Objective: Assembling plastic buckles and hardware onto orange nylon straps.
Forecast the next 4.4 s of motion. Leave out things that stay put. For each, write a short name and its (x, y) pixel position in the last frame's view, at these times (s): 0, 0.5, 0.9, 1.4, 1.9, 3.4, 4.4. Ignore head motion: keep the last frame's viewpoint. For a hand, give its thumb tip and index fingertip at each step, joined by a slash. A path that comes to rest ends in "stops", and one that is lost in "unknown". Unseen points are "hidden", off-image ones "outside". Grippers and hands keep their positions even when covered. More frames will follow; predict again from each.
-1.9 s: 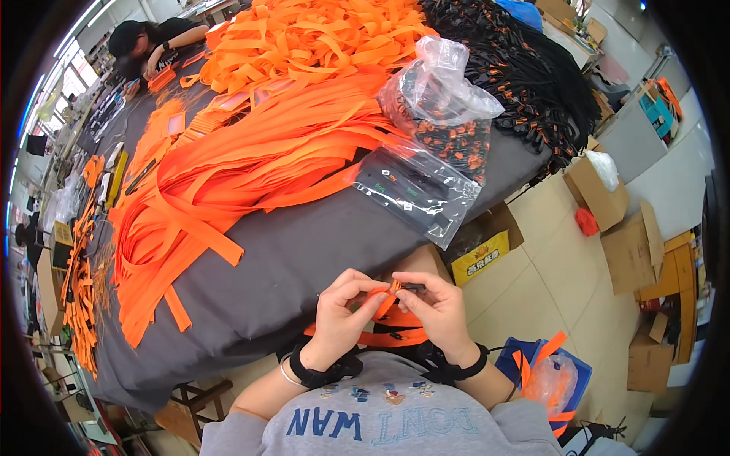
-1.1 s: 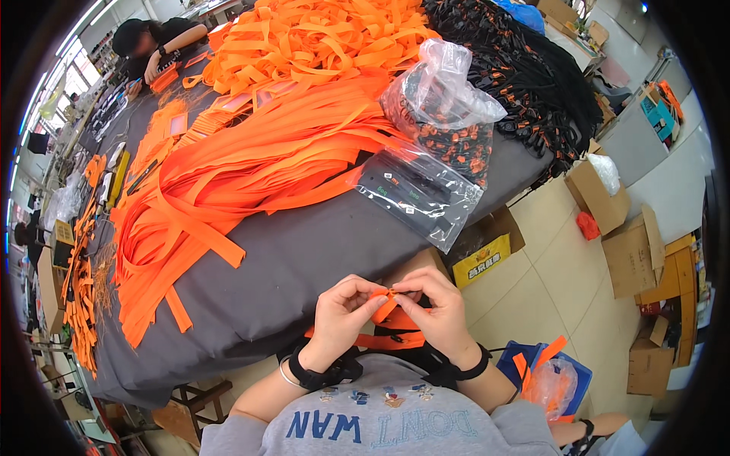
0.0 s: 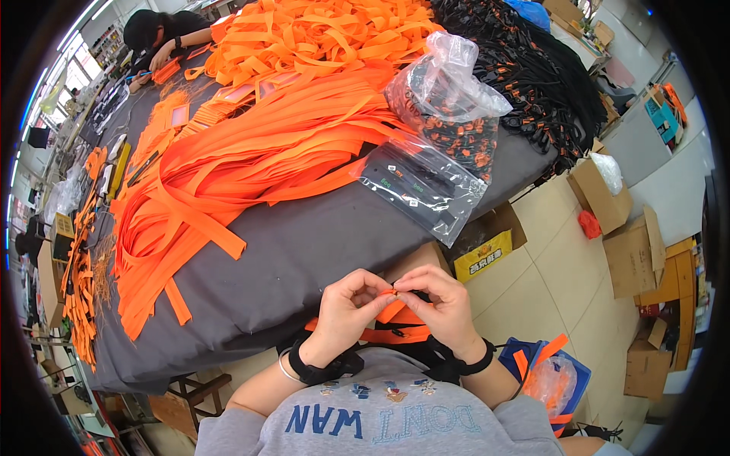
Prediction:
long orange zipper strap: (390, 308) (389, 309) (390, 312) (385, 306) (377, 303) (402, 311) (409, 314)
zipper slider with black pull tab: (396, 292) (396, 291) (396, 296) (385, 279) (364, 274) (373, 314) (376, 316)
left hand: (387, 298)/(389, 288) (390, 297)/(394, 282) (389, 302)/(393, 290) (380, 293)/(382, 284) (364, 288)/(365, 277) (374, 315)/(387, 299) (382, 318)/(391, 302)
right hand: (403, 296)/(400, 287) (403, 295)/(404, 286) (406, 299)/(401, 289) (392, 299)/(398, 286) (382, 300)/(381, 293) (392, 312)/(391, 302) (389, 317)/(394, 301)

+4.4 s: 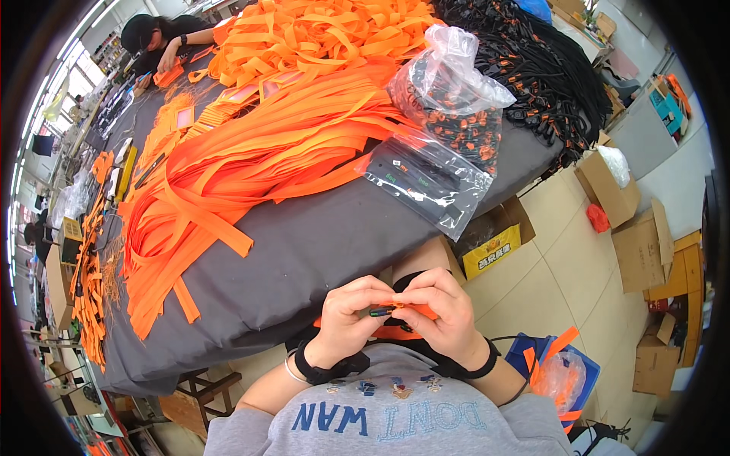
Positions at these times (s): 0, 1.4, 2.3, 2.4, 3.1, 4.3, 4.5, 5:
long orange zipper strap: (415, 309) (420, 307) (408, 307) (408, 307) (418, 310) (452, 321) (460, 343) (473, 378)
zipper slider with black pull tab: (382, 311) (388, 306) (402, 304) (402, 305) (400, 308) hidden hidden hidden
left hand: (389, 313)/(398, 297) (394, 309)/(401, 296) (395, 310)/(409, 300) (395, 310)/(408, 300) (394, 307)/(402, 296) (447, 319)/(459, 310) (457, 346)/(466, 333) (463, 372)/(477, 360)
right hand: (396, 312)/(400, 295) (403, 307)/(406, 293) (414, 303)/(411, 289) (414, 302)/(410, 289) (402, 312)/(403, 296) (452, 337)/(460, 339) (459, 360)/(463, 364) (472, 403)/(476, 390)

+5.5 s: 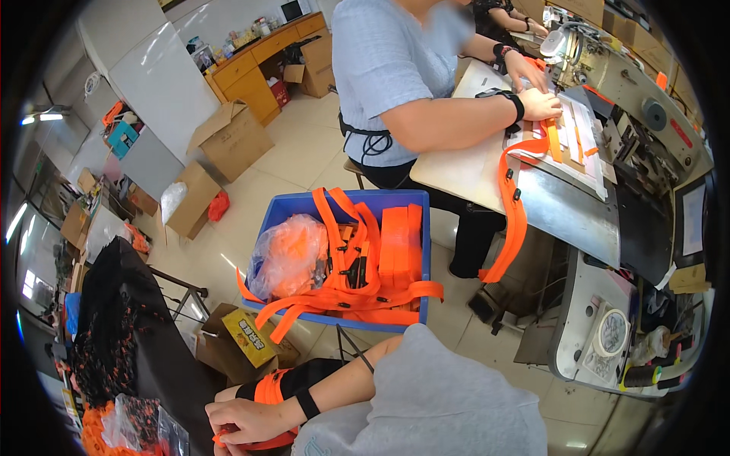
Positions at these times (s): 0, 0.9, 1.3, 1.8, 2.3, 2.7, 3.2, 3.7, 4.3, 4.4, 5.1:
long orange zipper strap: (220, 438) (223, 430) (223, 428) (223, 426) (223, 424) (220, 441) (208, 409) (235, 399) (207, 429) (193, 439) outside
zipper slider with black pull tab: hidden hidden hidden hidden hidden (249, 452) (249, 446) (203, 354) (189, 393) (179, 408) hidden
left hand: (226, 439)/(221, 428) (232, 429)/(230, 422) (230, 401)/(236, 400) (222, 392)/(233, 392) (232, 430)/(241, 427) outside/(241, 447) (248, 450)/(254, 442) outside outside outside outside
right hand: (228, 440)/(228, 434) (227, 428)/(231, 423) (225, 404)/(228, 400) (225, 400)/(227, 399) (210, 410)/(219, 406) (200, 424)/(207, 428) (161, 356)/(162, 356) (171, 233)/(172, 237) (174, 281)/(173, 284) (167, 297)/(165, 300) outside

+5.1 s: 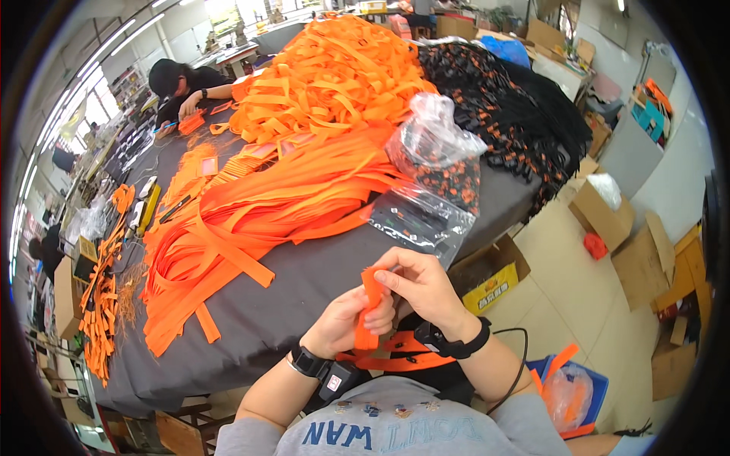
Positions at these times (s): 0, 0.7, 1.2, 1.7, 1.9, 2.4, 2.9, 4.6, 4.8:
long orange zipper strap: (370, 308) (374, 272) (371, 270) (385, 270) stops
zipper slider with black pull tab: hidden hidden hidden hidden hidden (479, 142) (391, 246) stops
left hand: (364, 288)/(388, 294) (374, 249)/(373, 242) (371, 251)/(372, 242) (383, 260)/(384, 256) (380, 258)/(380, 255) (381, 261)/(381, 255) (381, 255)/(381, 251) (382, 257)/(386, 258) (383, 259)/(386, 259)
right hand: (380, 275)/(372, 269) (384, 243)/(382, 244) (385, 235)/(379, 239) (444, 151)/(446, 144) (442, 155)/(444, 149) (489, 136)/(489, 129) (396, 251)/(395, 239) (399, 256)/(394, 245) (399, 258)/(393, 247)

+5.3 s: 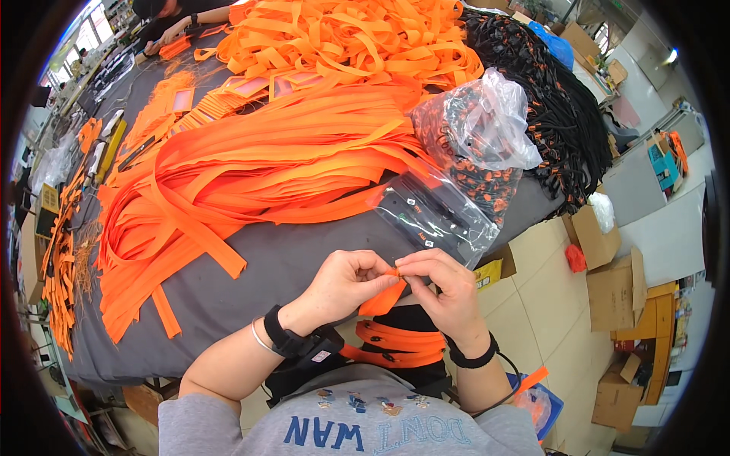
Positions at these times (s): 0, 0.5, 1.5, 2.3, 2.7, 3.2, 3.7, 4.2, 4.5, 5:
long orange zipper strap: (383, 298) (387, 295) (384, 291) (389, 292) (390, 294) (391, 296) (392, 294) (395, 283) (399, 283) (423, 288)
zipper slider with black pull tab: (400, 274) (399, 271) (395, 247) (411, 278) (407, 291) (404, 290) (403, 289) (400, 298) (402, 305) (388, 290)
left hand: (392, 278)/(391, 279) (392, 277)/(399, 260) (383, 268)/(392, 254) (391, 286)/(406, 265) (389, 289)/(401, 275) (388, 292)/(398, 280) (390, 290)/(397, 280) (394, 287)/(398, 279) (393, 291)/(394, 289) (409, 299)/(412, 305)
right hand: (410, 276)/(407, 270) (407, 277)/(404, 264) (401, 271)/(400, 272) (402, 284)/(405, 275) (407, 287)/(409, 277) (399, 293)/(402, 278) (401, 293)/(403, 279) (402, 286)/(405, 275) (405, 286)/(405, 283) (477, 264)/(475, 264)

